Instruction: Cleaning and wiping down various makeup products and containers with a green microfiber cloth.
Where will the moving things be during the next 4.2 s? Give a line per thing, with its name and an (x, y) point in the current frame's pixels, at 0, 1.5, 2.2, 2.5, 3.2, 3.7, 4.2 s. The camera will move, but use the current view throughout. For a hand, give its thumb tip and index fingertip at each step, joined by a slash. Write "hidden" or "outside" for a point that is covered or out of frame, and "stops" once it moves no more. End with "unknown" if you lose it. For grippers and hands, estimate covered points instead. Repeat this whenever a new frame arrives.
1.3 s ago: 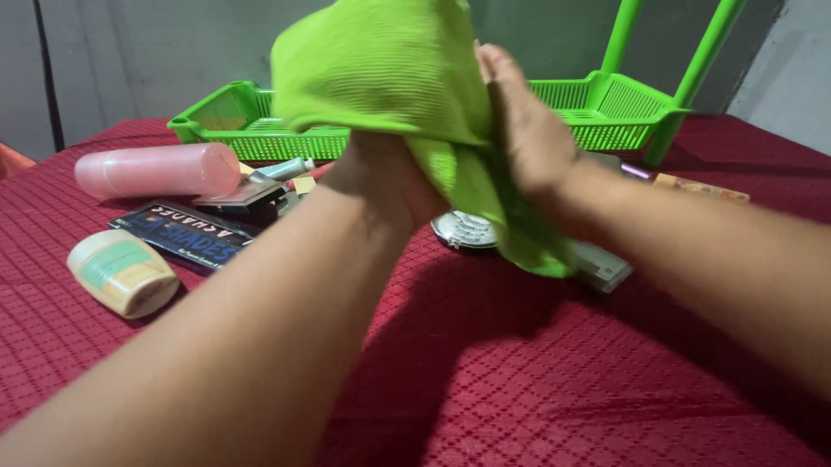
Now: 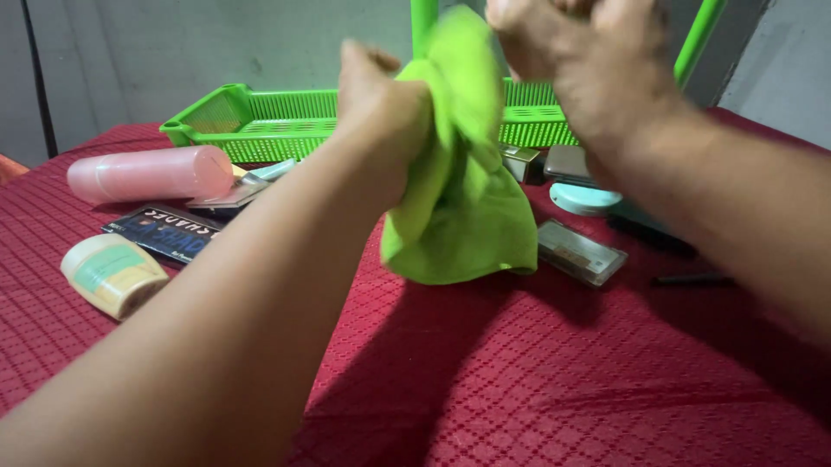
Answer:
green microfiber cloth: (458, 175) (472, 159) (508, 147) (526, 126) (510, 132) (478, 186) (478, 136)
pink square eyeshadow palette: hidden (413, 36) (441, 60) (431, 71) (393, 71) (399, 46) (391, 91)
left hand: (426, 55)/(426, 52) outside (457, 89)/(469, 82) (439, 69)/(431, 54) (379, 57)/(376, 70) (389, 45)/(405, 36) (320, 43)/(385, 57)
right hand: (499, 20)/outside (447, 25)/outside (477, 13)/(472, 41) outside/(510, 24) (553, 30)/(525, 25) (486, 103)/(462, 89) (514, 19)/(491, 11)

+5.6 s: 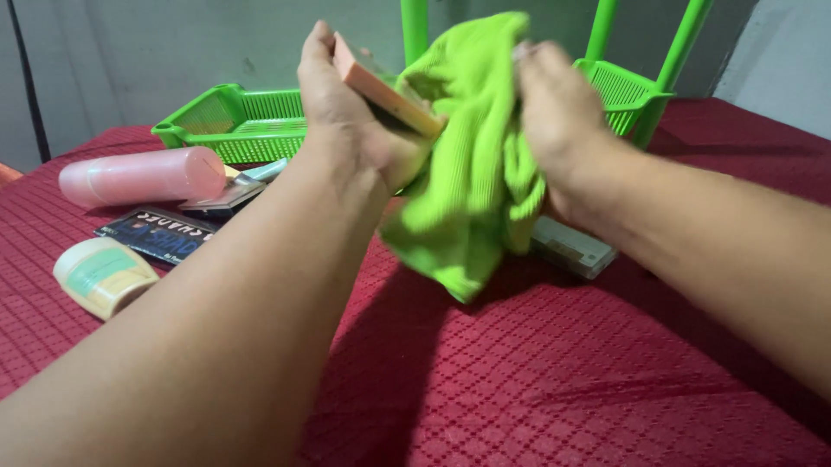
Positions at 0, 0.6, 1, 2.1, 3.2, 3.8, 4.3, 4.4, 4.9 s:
green microfiber cloth: (470, 156) (468, 180) (457, 189) (506, 156) (508, 194) (478, 160) (480, 156) (478, 152) (519, 193)
pink square eyeshadow palette: (387, 88) (409, 58) (392, 48) (438, 99) hidden (415, 59) (422, 48) (415, 46) (490, 65)
left hand: (320, 18)/(385, 25) outside/(447, 10) (348, 16)/(454, 20) (470, 69)/(472, 62) (450, 4)/(428, 12) (424, 25)/(401, 27) (462, 52)/(414, 7) (434, 46)/(396, 9) (523, 103)/(524, 53)
right hand: (521, 42)/(493, 64) (442, 41)/(413, 28) (439, 58)/(410, 38) (488, 34)/(458, 36) (475, 9)/(439, 29) (474, 48)/(471, 2) (482, 62)/(438, 56) (480, 61)/(435, 31) (515, 55)/(465, 75)

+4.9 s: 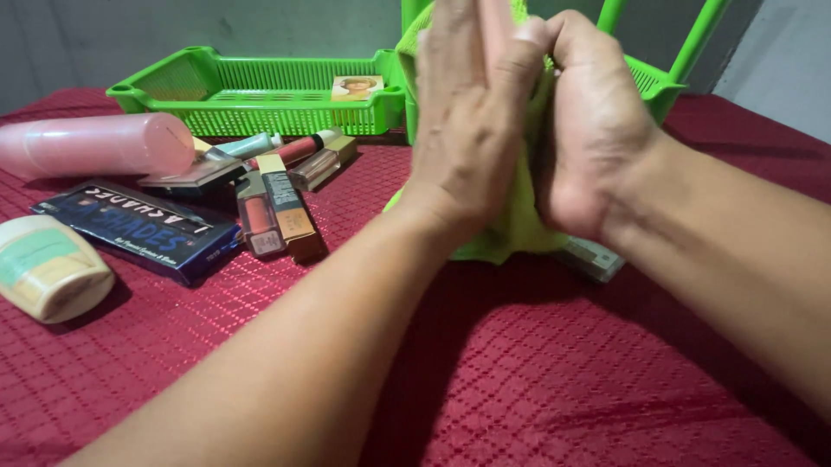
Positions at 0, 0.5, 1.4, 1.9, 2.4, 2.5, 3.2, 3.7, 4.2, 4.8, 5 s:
green microfiber cloth: (522, 182) (543, 198) (502, 203) (549, 185) (498, 184) (514, 185) (498, 191) (476, 197) (499, 182) (501, 186) (514, 161)
pink square eyeshadow palette: (496, 32) (522, 44) outside (496, 19) (482, 23) (479, 23) (460, 28) outside outside (453, 4) outside
left hand: (530, 79)/(535, 19) (571, 63)/outside outside outside outside outside/(503, 1) outside/(502, 15) outside outside outside (441, 69)/(450, 74)
right hand: (529, 19)/(468, 40) outside (535, 10)/(466, 19) outside outside outside outside/(470, 22) (489, 26)/outside outside/(469, 2) outside outside

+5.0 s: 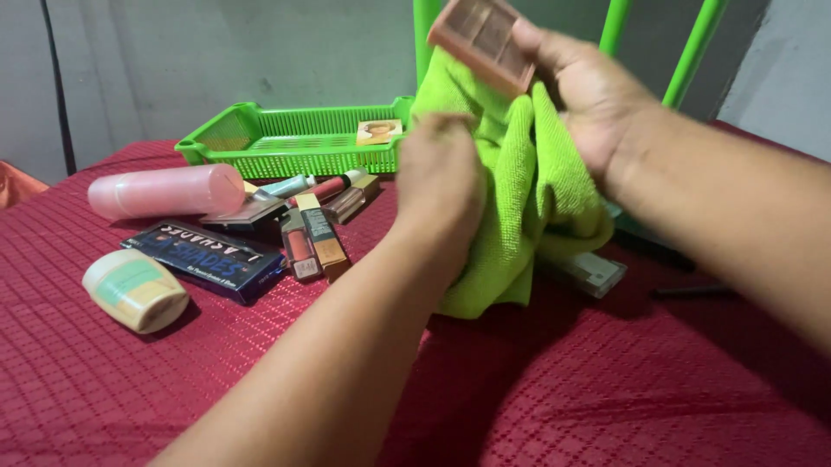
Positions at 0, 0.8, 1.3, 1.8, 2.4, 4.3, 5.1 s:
green microfiber cloth: (513, 195) (484, 169) (471, 167) (484, 179) (465, 186) (458, 185) (456, 202)
pink square eyeshadow palette: (484, 42) (460, 26) (493, 69) (488, 61) (496, 90) (501, 107) (506, 100)
left hand: (447, 123)/(456, 125) (398, 89)/(454, 69) (375, 60)/(455, 51) (388, 101)/(440, 84) (413, 76)/(460, 77) (404, 66)/(433, 84) (406, 90)/(399, 88)
right hand: (519, 23)/(486, 38) (481, 20)/(466, 30) (468, 80)/(462, 86) (478, 88)/(488, 43) (468, 104)/(471, 46) (491, 64)/(491, 55) (503, 51)/(498, 66)

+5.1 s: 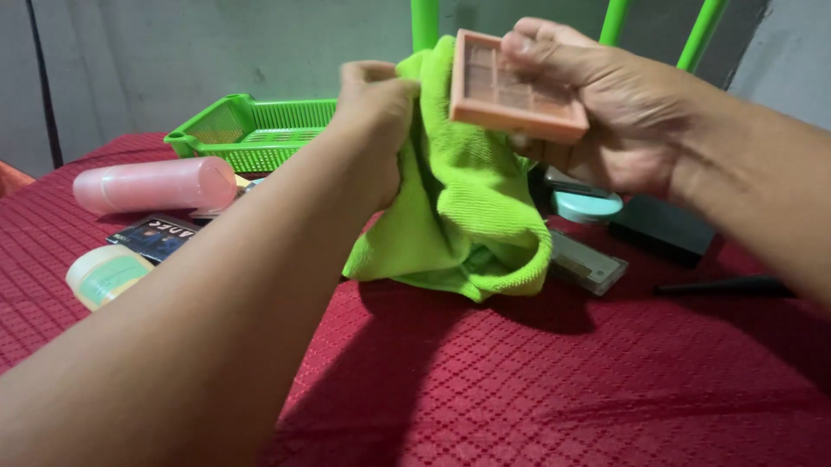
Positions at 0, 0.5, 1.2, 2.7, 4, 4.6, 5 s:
green microfiber cloth: (461, 195) (464, 210) (520, 138) (507, 172) (507, 184) (532, 185) (499, 183)
pink square eyeshadow palette: (517, 88) (479, 59) (453, 86) (427, 66) (435, 56) (461, 88) (471, 92)
left hand: (412, 79)/(404, 77) (474, 43)/(484, 48) (484, 83)/(482, 80) (407, 46)/(481, 36) (399, 4)/(483, 22) outside/(488, 10) (415, 12)/(503, 20)
right hand: (516, 36)/(509, 53) (522, 45)/(495, 67) (527, 4)/(487, 21) (465, 67)/(458, 47) (479, 63)/(475, 47) (488, 57)/(478, 48) (463, 34)/(441, 19)

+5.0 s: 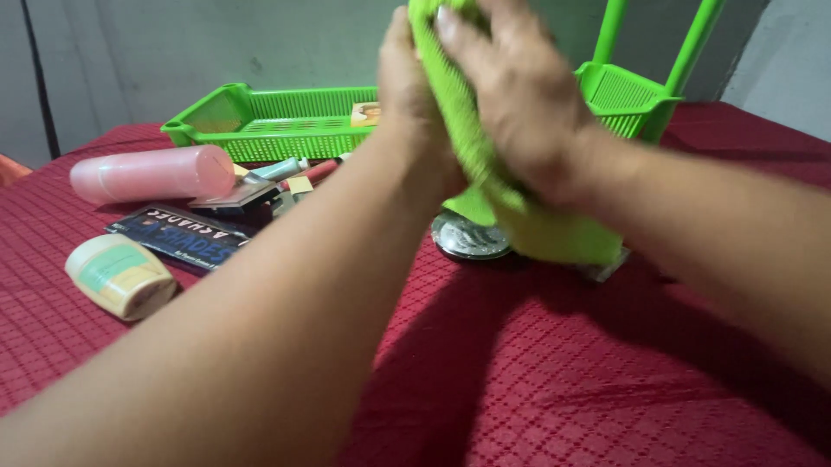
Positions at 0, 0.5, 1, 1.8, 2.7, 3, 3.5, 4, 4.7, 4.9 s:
green microfiber cloth: (491, 175) (543, 150) (549, 171) (534, 177) (566, 149) (560, 159) (532, 206) (549, 190) (555, 199) (558, 200)
pink square eyeshadow palette: (463, 82) (479, 89) (421, 55) hidden (466, 79) (463, 83) (444, 53) (424, 21) (542, 18) (525, 47)
left hand: outside/(496, 6) (460, 2)/(513, 11) (382, 9)/(430, 24) (374, 6)/(460, 42) (462, 46)/(473, 32) (443, 51)/(454, 50) (396, 4)/(483, 35) (370, 2)/(402, 19) (453, 144)/(462, 138) (474, 160)/(459, 152)
right hand: (452, 19)/(430, 4) (490, 19)/(474, 30) (527, 42)/(510, 74) outside/(473, 22) (528, 28)/(512, 37) (546, 14)/(542, 14) (446, 80)/(436, 44) (505, 85)/(487, 79) outside/(560, 24) (540, 30)/(543, 45)

